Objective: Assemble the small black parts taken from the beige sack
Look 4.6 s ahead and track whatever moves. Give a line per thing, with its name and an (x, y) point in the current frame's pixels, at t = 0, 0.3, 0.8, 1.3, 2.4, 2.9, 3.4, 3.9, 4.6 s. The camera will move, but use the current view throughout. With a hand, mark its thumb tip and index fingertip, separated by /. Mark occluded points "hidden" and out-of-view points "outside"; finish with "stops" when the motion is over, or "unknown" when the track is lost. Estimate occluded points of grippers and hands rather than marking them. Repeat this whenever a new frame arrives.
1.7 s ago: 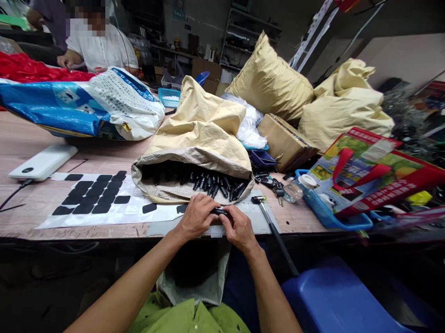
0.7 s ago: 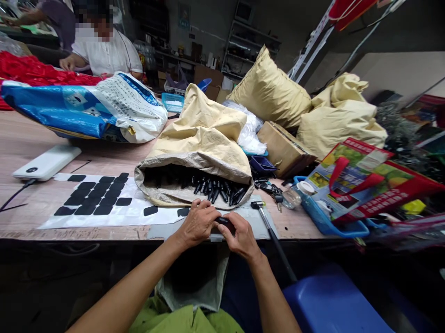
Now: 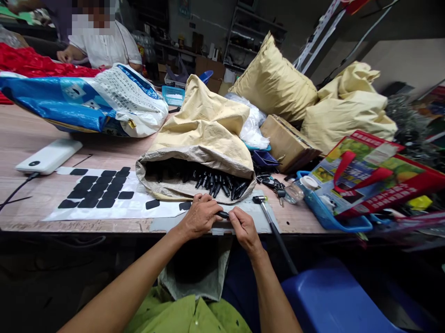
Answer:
small mallet with yellow and black head: (275, 229) (275, 229) (276, 228) (242, 232) (276, 227) (273, 216) stops
small black plastic part: hidden hidden hidden hidden hidden hidden hidden (233, 187) (208, 209)
left hand: (220, 216)/(222, 214) (222, 217)/(222, 212) (218, 215)/(218, 209) (217, 215)/(218, 209) (219, 209)/(218, 210) (220, 223)/(220, 220) (203, 269)/(207, 261) (241, 182)/(237, 182) (209, 211)/(208, 208)
right hand: (230, 213)/(230, 223) (228, 214)/(224, 214) (269, 217)/(272, 220) (239, 230)/(235, 215) (274, 219)/(271, 207) (266, 205)/(265, 195) stops

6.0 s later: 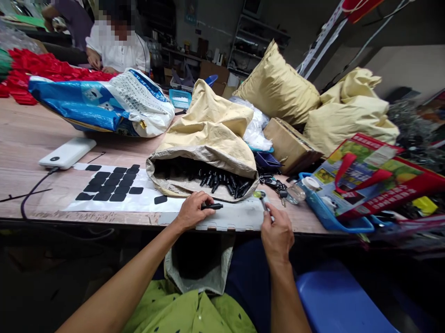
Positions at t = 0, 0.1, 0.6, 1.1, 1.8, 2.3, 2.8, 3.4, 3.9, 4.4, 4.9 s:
left hand: (213, 209)/(213, 205) (213, 209)/(213, 205) (213, 209)/(216, 208) (209, 212)/(216, 213) (212, 211)/(215, 208) (216, 210)/(218, 207) (210, 207)/(214, 209) (204, 207)/(212, 199) (179, 172)/(170, 171) (175, 174)/(165, 175) (199, 188)/(199, 188)
right hand: (268, 212)/(266, 202) (275, 210)/(274, 201) (221, 214)/(219, 208) (221, 214)/(222, 217) (221, 212)/(221, 211) (221, 209)/(219, 206) (216, 206)/(216, 209) (202, 249)/(200, 245) (198, 267)/(197, 265) (199, 267)/(193, 263) (272, 218)/(272, 212)

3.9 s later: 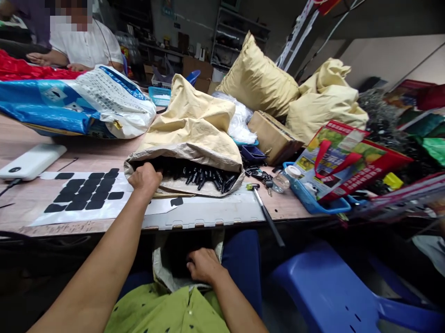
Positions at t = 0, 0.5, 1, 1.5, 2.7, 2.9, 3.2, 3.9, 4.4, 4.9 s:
small mallet with yellow and black head: (266, 213) (266, 213) (264, 214) (264, 212) (219, 222) (223, 221) (265, 214) (264, 211) stops
small black plastic part: hidden hidden hidden (182, 180) (198, 203) (198, 203) (197, 199) (200, 200) (195, 199) (195, 201)
left hand: (162, 172)/(153, 172) (158, 175)/(148, 177) (184, 187)/(184, 187) (182, 184)/(180, 182) (199, 207)/(199, 202) (199, 207)/(199, 202) (196, 201)/(198, 199) (197, 201)/(199, 200) (194, 202)/(197, 201) (192, 203)/(195, 203)
right hand: (189, 266)/(189, 265) (189, 266)/(183, 263) (258, 209)/(258, 203) (261, 207)/(261, 202) (220, 224)/(213, 209) (226, 222)/(220, 208) (264, 212)/(263, 201) (203, 203)/(201, 196) (198, 199)/(199, 205) (199, 200)/(200, 210)

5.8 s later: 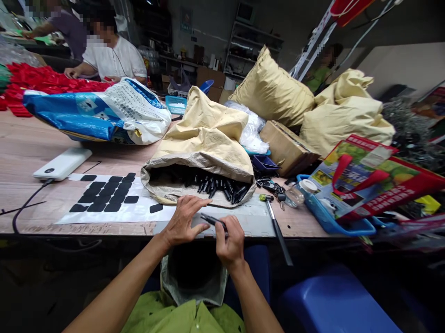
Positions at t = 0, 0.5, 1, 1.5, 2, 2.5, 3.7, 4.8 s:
left hand: (207, 223)/(211, 203) (194, 212)/(196, 202) (194, 211)/(195, 205) (194, 210)/(196, 204) (194, 210)/(197, 202) (194, 210)/(196, 203) (191, 164)/(188, 151) (193, 175)/(191, 170)
right hand: (220, 224)/(218, 228) (204, 257)/(202, 252) (239, 207)/(234, 206) (235, 208)/(232, 207) stops

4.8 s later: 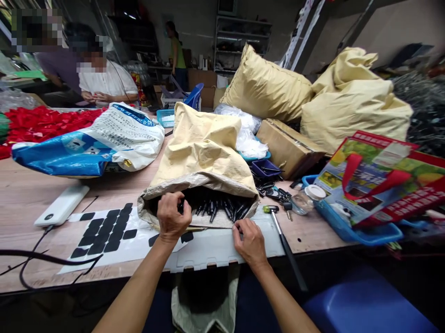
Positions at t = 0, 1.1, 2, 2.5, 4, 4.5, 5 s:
small mallet with yellow and black head: (284, 241) (288, 240) (226, 268) (263, 254) (278, 252) stops
small black plastic part: (181, 205) (208, 237) (206, 237) (208, 238) stops
left hand: (187, 201)/(184, 195) (209, 241)/(208, 235) (209, 242)/(211, 236) (208, 242)/(210, 235) (208, 238)/(211, 234) (204, 243)/(210, 242) (207, 239)/(209, 237)
right hand: (236, 227)/(236, 230) (285, 235)/(285, 236) (228, 267)/(220, 245) (261, 252)/(257, 235) (208, 241)/(212, 239) (209, 242)/(212, 248) (209, 245)/(214, 243)

